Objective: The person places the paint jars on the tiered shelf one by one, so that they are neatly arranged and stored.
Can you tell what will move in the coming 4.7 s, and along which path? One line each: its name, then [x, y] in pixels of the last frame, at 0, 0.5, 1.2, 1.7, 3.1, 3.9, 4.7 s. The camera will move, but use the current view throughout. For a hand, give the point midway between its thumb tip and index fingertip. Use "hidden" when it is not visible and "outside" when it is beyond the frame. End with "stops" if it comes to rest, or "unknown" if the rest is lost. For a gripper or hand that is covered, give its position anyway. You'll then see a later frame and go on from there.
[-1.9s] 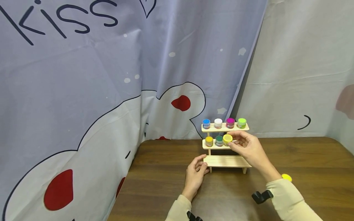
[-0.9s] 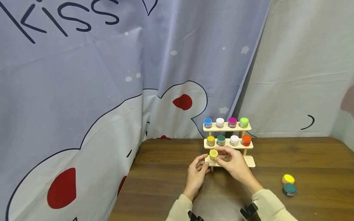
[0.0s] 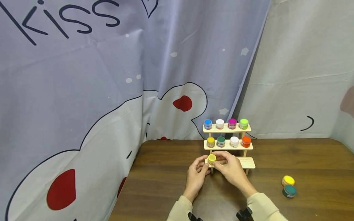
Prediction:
right hand: [210, 156] [210, 156] [213, 152] [221, 144] [269, 141] [292, 156] [291, 174]

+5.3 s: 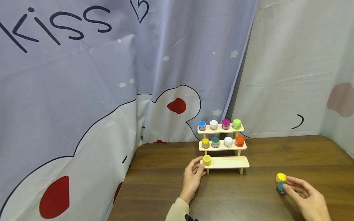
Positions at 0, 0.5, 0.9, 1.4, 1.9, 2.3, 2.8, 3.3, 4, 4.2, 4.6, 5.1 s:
teal paint jar: [282, 188] [283, 187] [283, 187] [284, 187] [285, 173] [271, 159] [254, 151] [239, 149] [232, 151] [231, 151] [226, 151] [220, 155]
right hand: [280, 180] [276, 181] [276, 182] [278, 182] [278, 169] [267, 156] [249, 148] [234, 147] [228, 149] [226, 149] [222, 149] [216, 153]

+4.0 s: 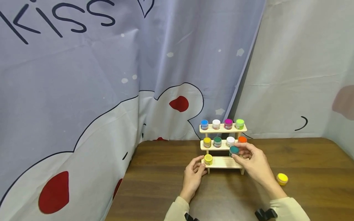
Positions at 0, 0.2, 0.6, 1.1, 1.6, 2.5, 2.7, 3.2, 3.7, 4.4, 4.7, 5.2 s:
teal paint jar: [234, 152] [233, 152] [228, 151] [222, 155] [220, 158] stops
right hand: [230, 149] [228, 149] [224, 149] [218, 153] [217, 156] [216, 157] [216, 158] [217, 157] [219, 155] [231, 142] [246, 138] [277, 137]

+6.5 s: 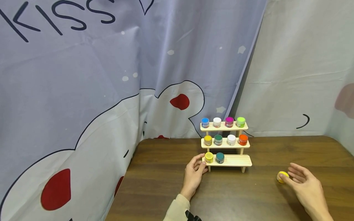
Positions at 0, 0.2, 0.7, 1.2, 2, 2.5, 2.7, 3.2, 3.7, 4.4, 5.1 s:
bright yellow paint jar: [283, 177] [283, 177] [283, 177] [283, 177] [283, 177] [283, 177] [284, 175] [286, 161] [279, 147] [258, 143] [240, 146]
right hand: [282, 168] [281, 169] [278, 170] [278, 171] [278, 171] [278, 172] [278, 171] [281, 160] [274, 146] [255, 141] [237, 145]

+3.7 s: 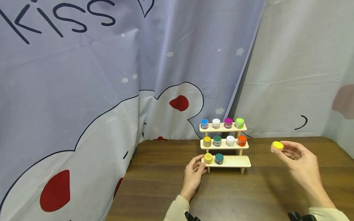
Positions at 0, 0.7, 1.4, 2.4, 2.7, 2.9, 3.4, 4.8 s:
bright yellow paint jar: [277, 147] [257, 143] [239, 147] [233, 157] stops
right hand: [273, 147] [254, 142] [236, 145] [229, 155] [229, 155] [229, 155] [229, 156] [239, 151]

